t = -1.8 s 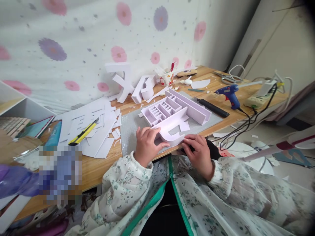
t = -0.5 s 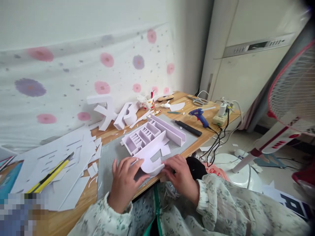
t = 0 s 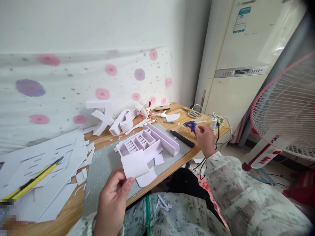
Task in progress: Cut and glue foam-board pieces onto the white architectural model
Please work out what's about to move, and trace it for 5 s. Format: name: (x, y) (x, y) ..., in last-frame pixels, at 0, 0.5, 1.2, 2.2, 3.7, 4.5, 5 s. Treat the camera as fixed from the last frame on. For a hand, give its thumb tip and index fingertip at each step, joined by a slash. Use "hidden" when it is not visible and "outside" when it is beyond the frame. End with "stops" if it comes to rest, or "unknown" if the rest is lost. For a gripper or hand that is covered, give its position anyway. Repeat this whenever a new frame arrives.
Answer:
curved white foam-board strip: (135, 165) (141, 187) (143, 193) (144, 193) (141, 192) (140, 190) (139, 189)
blue hot glue gun: (191, 126) (189, 140) (184, 180) (185, 182) (183, 189) (182, 192) (181, 194)
left hand: (133, 176)/(131, 180) (134, 186)/(134, 190) (136, 193)/(139, 199) (137, 194)/(138, 197) (135, 191)/(136, 196) (133, 191)/(135, 194) (133, 190)/(134, 191)

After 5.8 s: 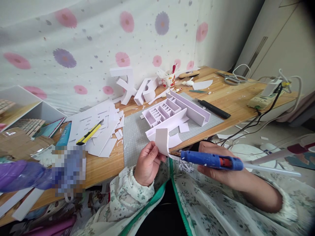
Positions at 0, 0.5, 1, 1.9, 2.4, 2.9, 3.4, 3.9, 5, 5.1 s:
curved white foam-board strip: (163, 146) (161, 145) (159, 144) (155, 143) (153, 142) (153, 142) (153, 142) (152, 142) (149, 142) (149, 142)
left hand: (158, 146)/(159, 149) (156, 146)/(157, 148) (155, 145)/(156, 148) (150, 144)/(152, 147) (149, 144)/(149, 145) (148, 144)/(150, 145) (147, 143)/(150, 144) (147, 144)/(149, 144) (145, 144)/(145, 146) (144, 144)/(145, 146)

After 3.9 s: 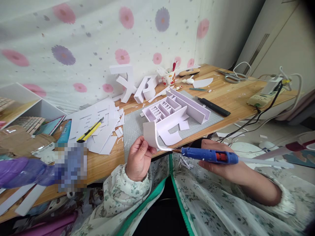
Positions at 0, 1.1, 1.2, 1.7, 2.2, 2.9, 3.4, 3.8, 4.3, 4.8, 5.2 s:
curved white foam-board strip: (152, 139) (149, 139) (149, 140) (151, 142) (149, 137) (171, 132) (170, 135) (168, 137) (168, 137) (169, 137) (171, 138)
blue hot glue gun: (209, 155) (208, 155) (209, 155) (239, 128) (230, 89) (230, 92) stops
left hand: (147, 141)/(149, 141) (145, 141)/(146, 143) (145, 141)/(145, 143) (151, 140)/(150, 143) (145, 137)/(146, 137) (160, 130)/(159, 133) (158, 124)/(162, 123) (151, 132)/(152, 128) (156, 134)/(157, 126) (164, 137)/(164, 130) (165, 134)/(167, 135)
right hand: (198, 162)/(212, 164) (199, 162)/(211, 164) (199, 162)/(211, 164) (225, 134)/(219, 132) (226, 89)/(227, 93) (210, 119)/(206, 114) (181, 133)/(178, 132) (179, 135)/(177, 134) stops

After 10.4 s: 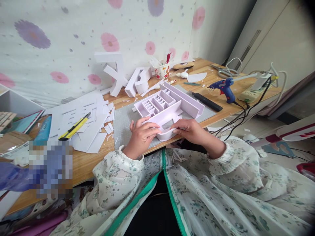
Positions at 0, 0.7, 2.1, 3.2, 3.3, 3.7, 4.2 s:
curved white foam-board strip: (165, 135) (165, 135) (166, 135) (166, 135) (167, 136) (166, 135) (161, 130)
left hand: (155, 132)/(161, 134) (156, 128)/(160, 136) (164, 136)/(159, 138) (165, 136)/(161, 138) (165, 136)/(161, 138) stops
right hand: (173, 131)/(170, 131) (173, 131)/(170, 131) (175, 130)/(172, 131) (175, 130)/(172, 132) (174, 130)/(172, 131) (175, 132)/(171, 133) (159, 124)/(158, 128)

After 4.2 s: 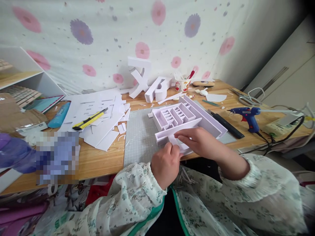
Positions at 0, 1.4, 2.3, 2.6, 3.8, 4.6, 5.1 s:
curved white foam-board strip: (178, 144) (172, 145) (181, 149) (182, 150) (178, 149) stops
left hand: (180, 153)/(177, 155) (179, 155)/(180, 154) (180, 153)/(177, 154) (175, 151)/(175, 152) (166, 140)/(168, 138) (167, 138)/(168, 139) (168, 138)/(168, 139)
right hand: (180, 137)/(176, 141) (171, 138)/(180, 145) (185, 141)/(181, 140) (192, 150)/(187, 149) stops

